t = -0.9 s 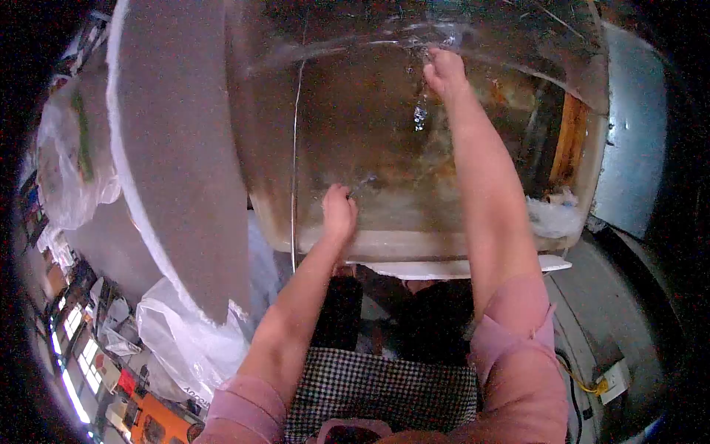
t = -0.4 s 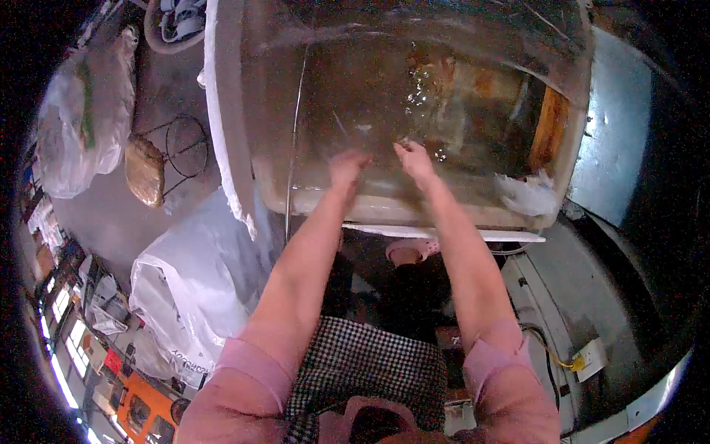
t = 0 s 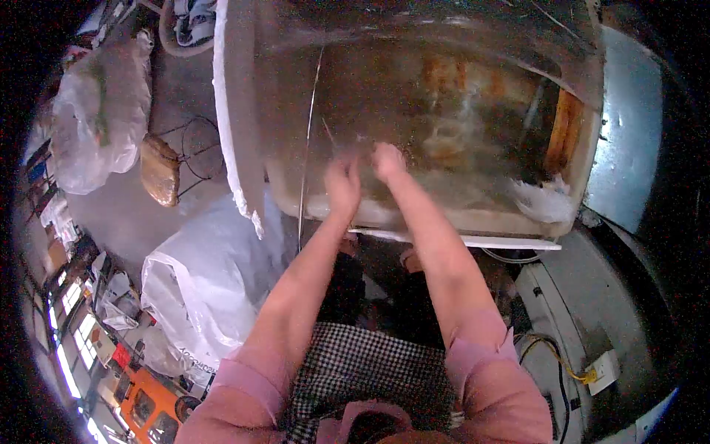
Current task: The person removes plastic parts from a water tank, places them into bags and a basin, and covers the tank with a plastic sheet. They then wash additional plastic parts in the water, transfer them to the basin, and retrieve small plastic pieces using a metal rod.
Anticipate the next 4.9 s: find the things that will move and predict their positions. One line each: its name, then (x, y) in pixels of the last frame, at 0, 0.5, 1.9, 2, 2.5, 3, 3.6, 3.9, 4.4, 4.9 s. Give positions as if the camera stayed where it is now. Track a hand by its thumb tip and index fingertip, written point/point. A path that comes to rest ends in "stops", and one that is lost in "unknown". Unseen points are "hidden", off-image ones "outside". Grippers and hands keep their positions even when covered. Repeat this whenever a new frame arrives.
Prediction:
long thin metal rod: (308, 139) (308, 139) (340, 143) (331, 143) (321, 95) (323, 94) (322, 79) (323, 83) (349, 115) (332, 97)
bunch of small gray plastic pieces: (357, 147) (412, 147) (507, 187) (502, 187) (477, 182) (465, 176) (469, 173) (471, 173) (471, 175) (468, 182)
left hand: (359, 162)/(351, 154) (406, 200)/(408, 173) (328, 295)/(324, 298) (327, 293)/(324, 296) (325, 234)/(323, 237) (313, 213)/(307, 218) (327, 201)/(322, 208) (322, 202)/(317, 208) (344, 211)/(340, 218) (339, 220)/(335, 225)
right hand: (370, 156)/(377, 154) (413, 158)/(407, 151) (505, 204)/(502, 202) (501, 206)/(498, 204) (479, 202)/(477, 195) (470, 195)/(467, 191) (473, 190)/(470, 186) (475, 193)/(473, 192) (475, 195)/(472, 190) (471, 201)/(468, 197)

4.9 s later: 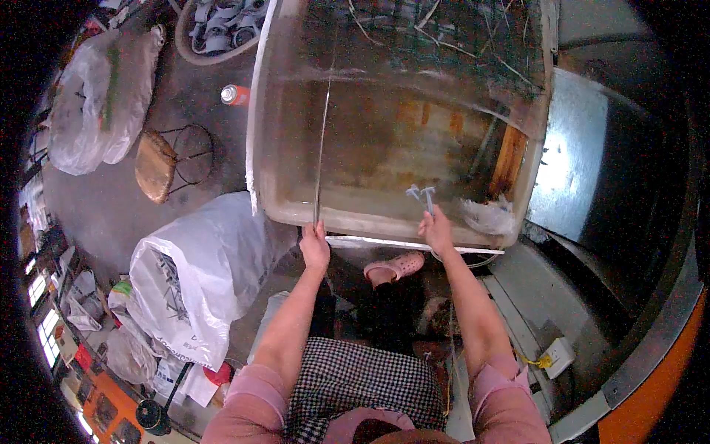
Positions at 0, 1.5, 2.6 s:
long thin metal rod: (324, 124) (317, 122) (333, 102)
bunch of small gray plastic pieces: (424, 198) (408, 186) (416, 184)
left hand: (320, 223)/(316, 228) (317, 218)/(312, 224) (335, 179)/(332, 184)
right hand: (426, 212)/(424, 210) (412, 201)/(410, 196) (418, 201)/(418, 195)

